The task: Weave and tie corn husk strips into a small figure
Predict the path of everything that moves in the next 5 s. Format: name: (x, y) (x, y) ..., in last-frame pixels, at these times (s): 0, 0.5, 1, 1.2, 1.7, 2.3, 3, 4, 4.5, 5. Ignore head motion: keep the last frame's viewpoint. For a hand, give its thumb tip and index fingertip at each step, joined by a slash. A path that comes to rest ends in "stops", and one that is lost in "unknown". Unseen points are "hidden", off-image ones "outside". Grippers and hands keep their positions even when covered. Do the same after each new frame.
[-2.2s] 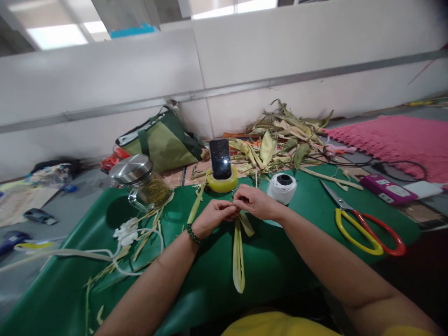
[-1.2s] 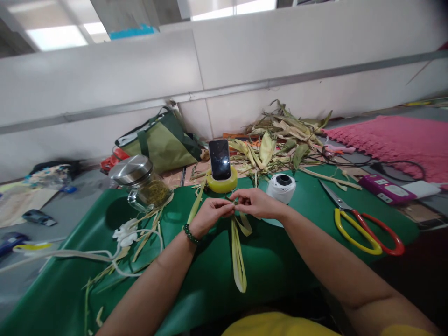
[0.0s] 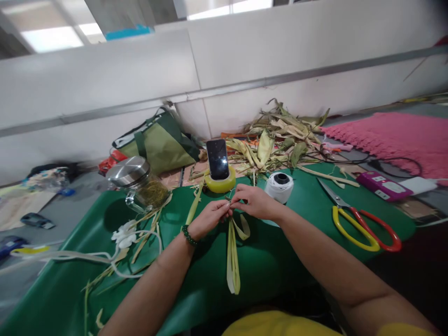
left hand: (236, 204)/(231, 215) (235, 207)/(230, 211) (231, 206)/(233, 208) (229, 203)/(233, 206) (231, 202)/(232, 201) (231, 202)/(234, 201) (223, 196)/(223, 205) (226, 198)/(222, 206) (224, 200)/(218, 209) (230, 202)/(228, 215)
right hand: (233, 205)/(233, 207) (234, 207)/(235, 210) (236, 205)/(231, 212) (236, 206)/(230, 211) (230, 202)/(230, 206) (231, 201)/(234, 207) (243, 203)/(246, 205) (229, 202)/(234, 206) (230, 209)/(238, 216) (225, 208)/(235, 216)

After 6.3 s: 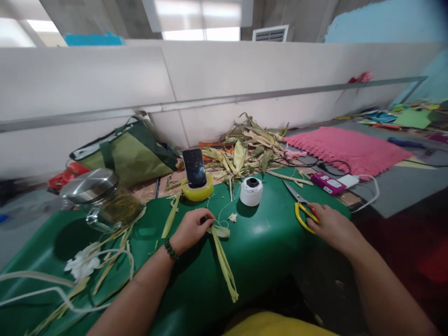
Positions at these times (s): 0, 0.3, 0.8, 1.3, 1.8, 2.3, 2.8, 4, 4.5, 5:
bundle of pale green corn husk strips: (220, 250) (220, 251) (222, 253) (215, 255) (215, 267) (213, 267) (205, 241) (210, 243) (163, 182) (193, 186)
scissors with red and yellow handles: (303, 205) (314, 216) (296, 221) (276, 226) (254, 232) (254, 234) (322, 221) (312, 204) stops
left hand: (213, 220)/(215, 223) (216, 216)/(210, 222) (214, 214)/(208, 220) (208, 212)/(203, 218) (213, 220)/(209, 226) (212, 220)/(209, 225) (194, 208)/(195, 212) (197, 233)/(205, 230) (166, 184)/(170, 191) (195, 200)/(197, 199)
right hand: (309, 215)/(307, 207) (323, 231)/(320, 213) unknown

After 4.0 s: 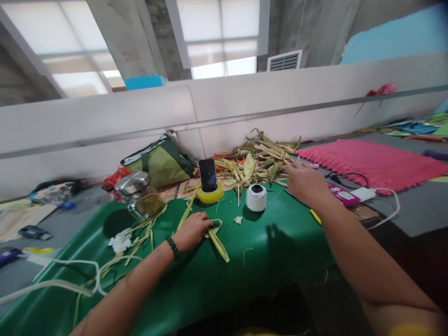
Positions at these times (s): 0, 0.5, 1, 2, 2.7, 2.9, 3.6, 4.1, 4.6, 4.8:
bundle of pale green corn husk strips: (216, 240) (182, 181) (204, 186) (211, 183) (214, 181) (214, 181) (199, 194) (194, 194) (210, 198) (212, 197)
left hand: (206, 228)/(213, 228) (185, 183)/(187, 188) (205, 196)/(207, 198) (215, 204)/(218, 204) (217, 197)/(218, 201) (218, 199)/(215, 202) (201, 191)/(202, 192) (201, 190)/(203, 191) (218, 202)/(222, 197) (218, 201)/(221, 191)

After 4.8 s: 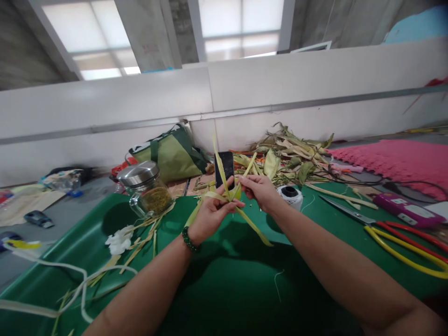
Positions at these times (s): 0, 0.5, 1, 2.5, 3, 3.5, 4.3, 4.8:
bundle of pale green corn husk strips: (231, 197) (228, 198) (229, 203) (223, 199) (224, 197) (230, 200) (222, 195) (244, 218)
left hand: (241, 203)/(244, 191) (242, 208)/(235, 213) (236, 199)/(223, 213) (224, 196)/(228, 206) (228, 197)/(230, 209) (234, 198)/(238, 214) (225, 190)/(228, 203) (250, 218)/(243, 221)
right hand: (236, 179)/(237, 187) (228, 205)/(229, 202) (232, 208)/(223, 212) (229, 228)/(229, 233) (229, 200)/(232, 212) (227, 196)/(238, 205) (236, 189)/(248, 203) (225, 209)/(231, 216)

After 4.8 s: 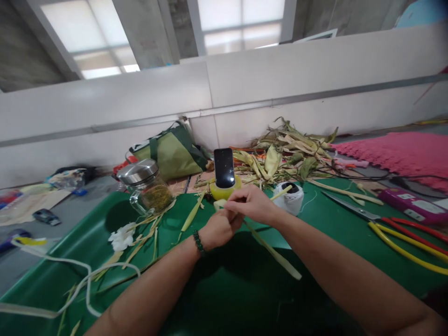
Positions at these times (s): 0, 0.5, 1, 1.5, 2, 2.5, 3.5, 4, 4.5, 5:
bundle of pale green corn husk strips: (244, 215) (224, 199) (227, 196) (224, 198) (218, 192) (225, 192) (228, 194) (227, 196) (227, 195) (223, 199)
left hand: (249, 215)/(242, 218) (233, 197)/(229, 209) (230, 191)/(233, 207) (235, 198)/(233, 206) (224, 186)/(223, 202) (232, 197)/(225, 209) (229, 206)/(227, 216) (234, 201)/(229, 216) (232, 198)/(235, 216) (238, 214)/(235, 226)
right hand: (224, 206)/(230, 213) (231, 205)/(230, 204) (235, 203)/(236, 205) (236, 201)/(232, 202) (227, 204)/(241, 212) (218, 215)/(217, 219) (237, 207)/(230, 204) (230, 197)/(236, 202) (228, 200)/(226, 191) (227, 212)/(232, 207)

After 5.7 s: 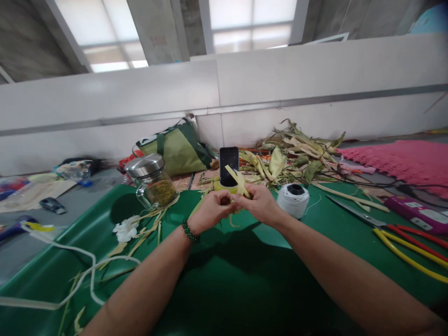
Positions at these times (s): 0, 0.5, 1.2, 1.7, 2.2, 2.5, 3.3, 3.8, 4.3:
bundle of pale green corn husk strips: (237, 191) (237, 192) (236, 190) (235, 194) (235, 194) (232, 194) (236, 207) (234, 205) (228, 193)
left hand: (243, 206)/(234, 209) (242, 209)/(238, 213) (237, 207)/(228, 212) (238, 203)/(232, 210) (237, 202)/(230, 208) (238, 203)/(232, 208) (241, 222)/(237, 222) (240, 218)/(237, 219) (239, 201)/(232, 202)
right hand: (232, 196)/(241, 204) (235, 195)/(241, 197) (236, 199)/(239, 206) (239, 190)/(240, 192) (254, 177)/(246, 181) (241, 191)/(240, 196) (241, 204)/(242, 208) (237, 202)/(238, 207) (237, 196)/(235, 197)

